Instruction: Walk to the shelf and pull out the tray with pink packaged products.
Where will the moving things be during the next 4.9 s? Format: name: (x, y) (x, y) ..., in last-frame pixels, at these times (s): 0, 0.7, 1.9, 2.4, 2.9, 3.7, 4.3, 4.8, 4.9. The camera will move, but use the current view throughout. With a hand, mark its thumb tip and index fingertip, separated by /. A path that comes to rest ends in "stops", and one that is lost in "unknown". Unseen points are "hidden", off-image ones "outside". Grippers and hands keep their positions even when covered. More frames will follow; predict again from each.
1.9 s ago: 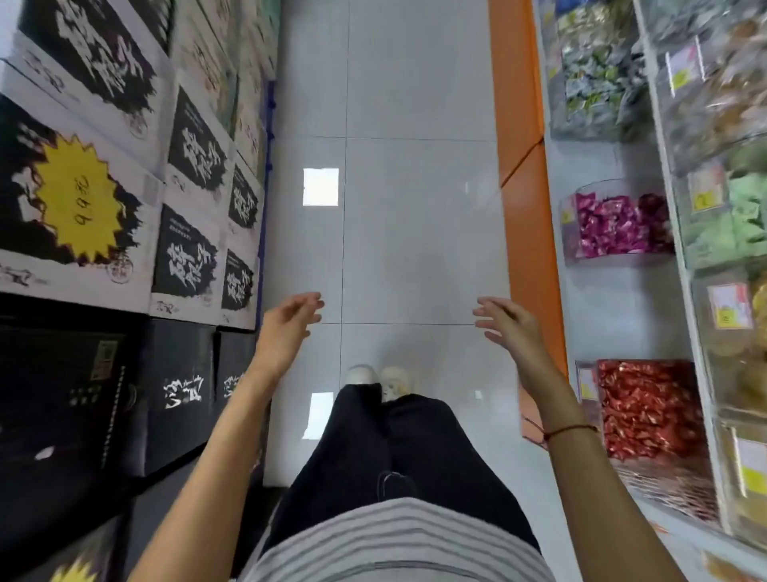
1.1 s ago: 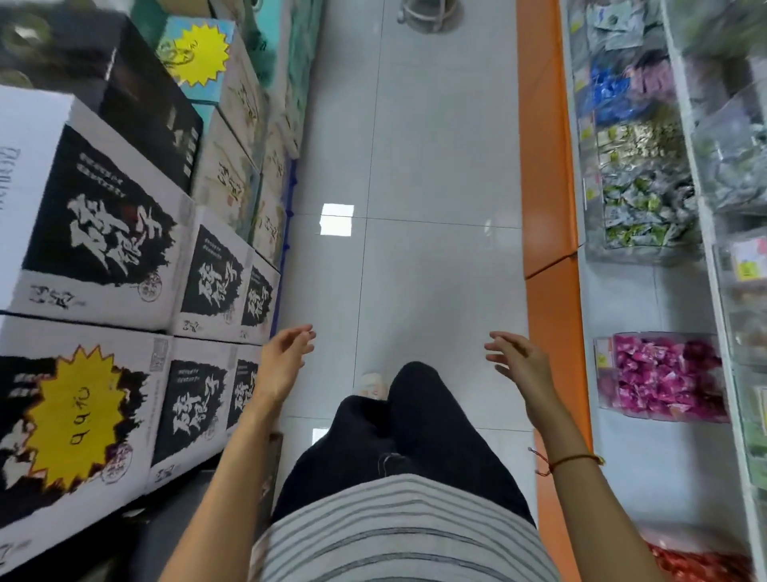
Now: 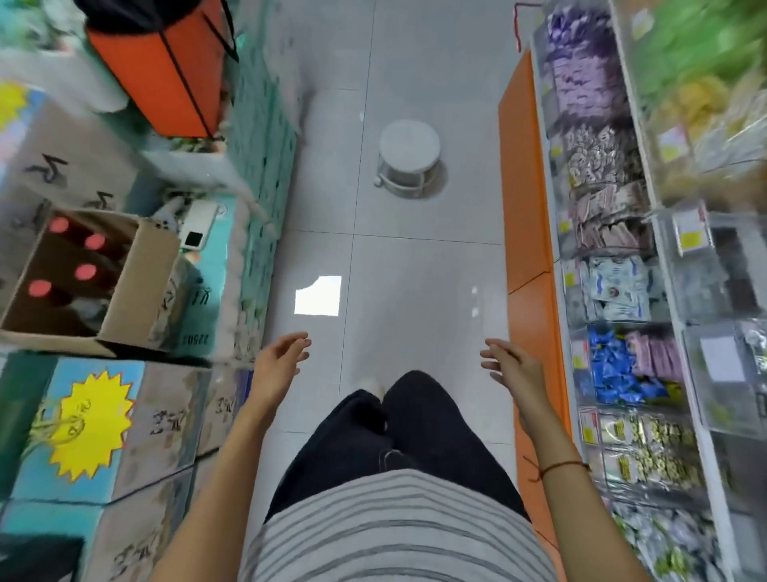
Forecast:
clear plastic tray of pink packets: (587, 86) (587, 86) (587, 86) (580, 84) (574, 86) (575, 87) (564, 80) (557, 85) (558, 86)
left hand: (304, 341)/(308, 336) (352, 86)/(354, 88) (559, 4)/(556, 8) (570, 57)/(583, 54) (570, 57)/(574, 58) (576, 54)/(576, 57) (579, 37)/(572, 41) (564, 48)/(566, 53) (565, 49)/(567, 53)
right hand: (493, 348)/(484, 341) (490, 83)/(483, 84) (581, 75)/(590, 87) (575, 120)/(584, 124) (579, 116)/(591, 115) (590, 112)/(597, 113) (591, 104)/(594, 106) (579, 103)/(591, 102) (578, 102)/(590, 103)

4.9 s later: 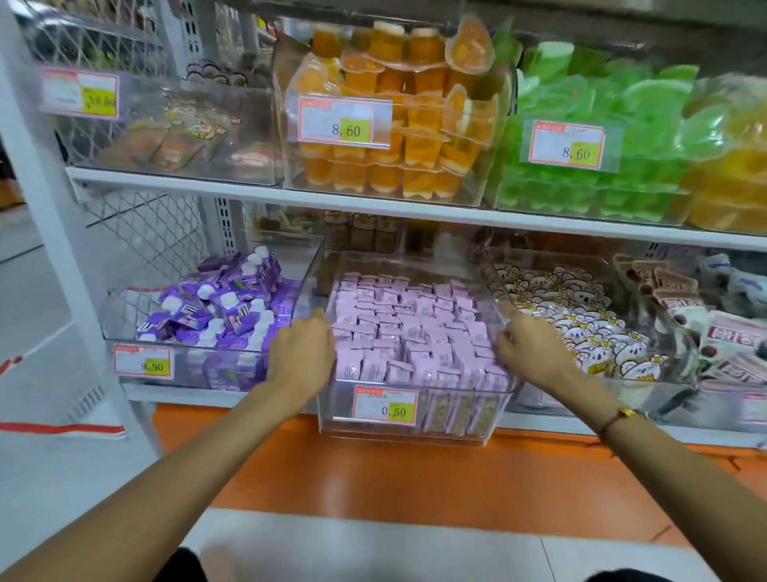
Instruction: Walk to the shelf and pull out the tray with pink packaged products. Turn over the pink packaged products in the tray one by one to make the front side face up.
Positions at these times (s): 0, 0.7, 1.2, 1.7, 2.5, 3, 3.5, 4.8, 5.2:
pink snack packet: hidden hidden (354, 279) (380, 247) (378, 246) (356, 252) (338, 236) hidden hidden
pink snack packet: hidden hidden hidden hidden hidden hidden hidden (354, 288) (373, 254)
left hand: (324, 317)/(320, 318) (337, 296)/(334, 292) (337, 290)/(337, 277) (363, 269)/(350, 233) (339, 242)/(339, 249) (337, 256)/(332, 233) (341, 246)/(331, 224) (331, 297)/(338, 290) (316, 286)/(320, 266)
right hand: (496, 324)/(493, 307) (460, 296)/(465, 277) (360, 267)/(357, 274) (411, 231)/(405, 234) (396, 254)/(391, 250) (366, 259)/(363, 242) (366, 273)/(356, 266) (347, 285)/(348, 284) (396, 227)/(395, 230)

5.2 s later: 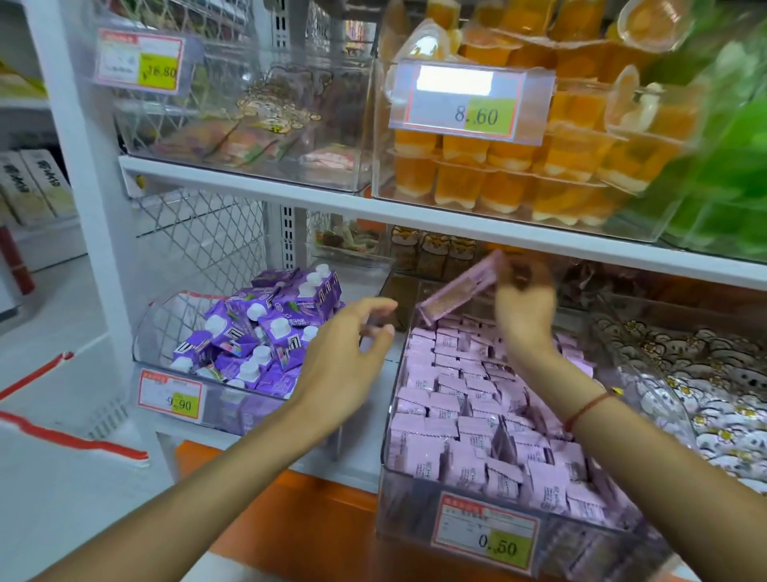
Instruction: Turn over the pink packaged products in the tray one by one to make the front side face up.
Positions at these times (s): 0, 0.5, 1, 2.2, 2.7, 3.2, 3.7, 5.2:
pink snack packet: (461, 289) (433, 305) (469, 288) hidden hidden hidden hidden hidden
pink snack packet: hidden hidden hidden (423, 327) (432, 306) (442, 292) (437, 295) (432, 306)
left hand: (390, 327)/(397, 300) (436, 309)/(428, 309) (413, 329)/(402, 287) (410, 349)/(417, 333) (432, 321)/(426, 272) (423, 327)/(396, 292) (409, 354)/(414, 343) (432, 301)/(437, 274)
right hand: (497, 258)/(494, 262) (487, 288)/(463, 314) (469, 296)/(481, 270) (426, 309)/(426, 316) (473, 310)/(464, 318) (445, 306)/(454, 276) (433, 303)/(454, 269) (434, 335)/(425, 323)

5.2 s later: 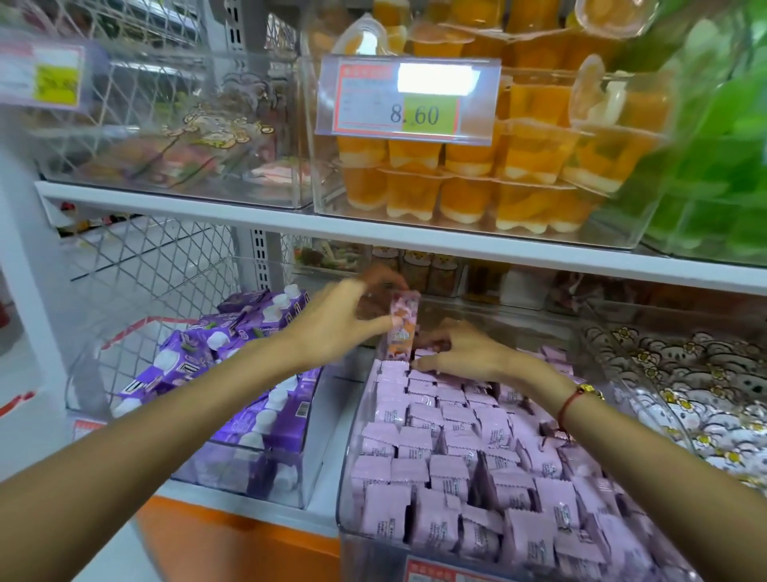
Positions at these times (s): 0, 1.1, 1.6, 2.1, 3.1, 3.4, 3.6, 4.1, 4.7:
pink snack packet: hidden (387, 371) (393, 364) (369, 356) (399, 366) (382, 371) hidden hidden hidden
pink snack packet: hidden hidden hidden hidden hidden (387, 393) (385, 394) (393, 396) (427, 335)
left hand: (401, 321)/(405, 291) (376, 407)/(382, 381) (381, 394)/(393, 320) (369, 345)/(368, 337) (387, 338)/(393, 314) (376, 411)/(380, 383) (372, 417)/(380, 382) (374, 414)/(380, 387) (351, 375)/(363, 358)
right hand: (409, 357)/(400, 344) (390, 359)/(394, 359) (447, 328)/(433, 318) (398, 348)/(387, 322) (406, 375)/(404, 376) (381, 385)/(379, 380) (382, 386)/(389, 382) (389, 392)/(393, 380) (455, 295)/(460, 288)

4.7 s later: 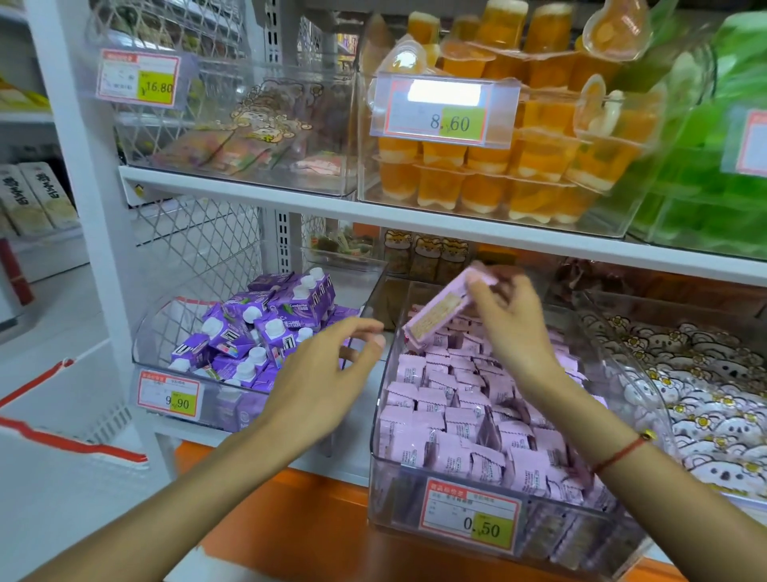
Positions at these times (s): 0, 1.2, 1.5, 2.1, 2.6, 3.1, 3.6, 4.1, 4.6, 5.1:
pink snack packet: (448, 306) (398, 286) (410, 316) (414, 340) hidden hidden hidden hidden hidden hidden
pink snack packet: hidden hidden hidden (418, 371) (410, 372) (415, 346) (418, 314) (412, 324) (416, 333) (402, 369)
left hand: (384, 336)/(393, 324) (389, 288)/(381, 257) (418, 320)/(419, 291) (399, 366)/(400, 340) (397, 373)/(399, 347) (393, 360)/(396, 342) (408, 321)/(410, 294) (388, 299)/(402, 327) (399, 381)/(409, 351) (397, 374)/(420, 363)
right hand: (471, 275)/(474, 270) (424, 360)/(417, 342) (426, 368)/(418, 370) (409, 348)/(404, 341) (401, 371)/(410, 359) (420, 316)/(414, 312) (473, 288)/(449, 295) (422, 326)/(415, 311) (409, 336)/(425, 303) (401, 359)/(407, 364)

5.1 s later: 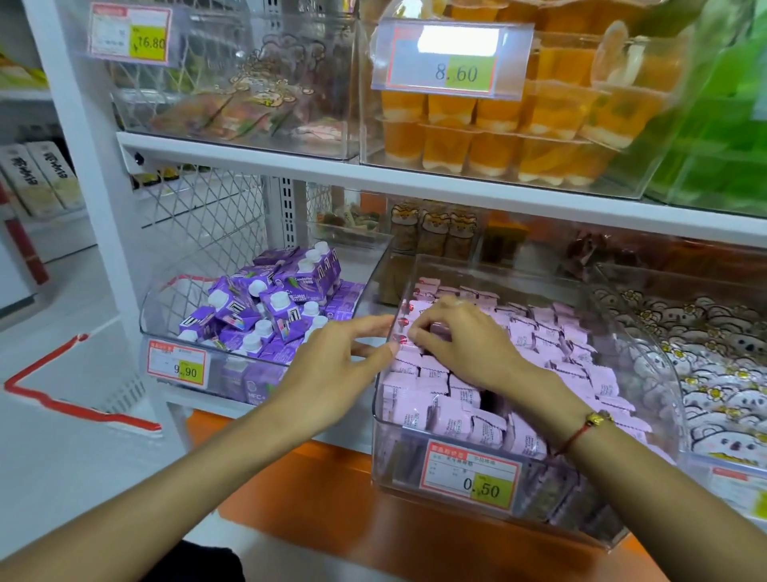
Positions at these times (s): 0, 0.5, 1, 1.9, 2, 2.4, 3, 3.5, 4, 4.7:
pink snack packet: (406, 340) (417, 321) hidden hidden hidden hidden hidden hidden hidden hidden
pink snack packet: (405, 362) (410, 357) (444, 294) (437, 277) (465, 271) (427, 327) (413, 328) (408, 360) (410, 359) hidden
pink snack packet: hidden hidden (400, 382) (400, 382) (400, 382) (400, 382) (400, 382) (400, 382) (400, 382) (422, 356)
left hand: (400, 343)/(423, 329) (409, 355)/(407, 315) (373, 314)/(395, 260) (356, 253)/(383, 271) (369, 288)/(378, 278) (395, 348)/(401, 316) (399, 348)/(403, 316) (398, 346)/(401, 315) (399, 348)/(405, 317) (382, 314)/(390, 310)
right hand: (405, 330)/(411, 336) (391, 359)/(394, 353) (477, 248)/(466, 250) (426, 286)/(434, 264) (455, 270)/(471, 256) (415, 323)/(436, 288) (401, 331)/(419, 293) (415, 346)/(417, 317) (423, 325)/(415, 316) (437, 288)/(433, 302)

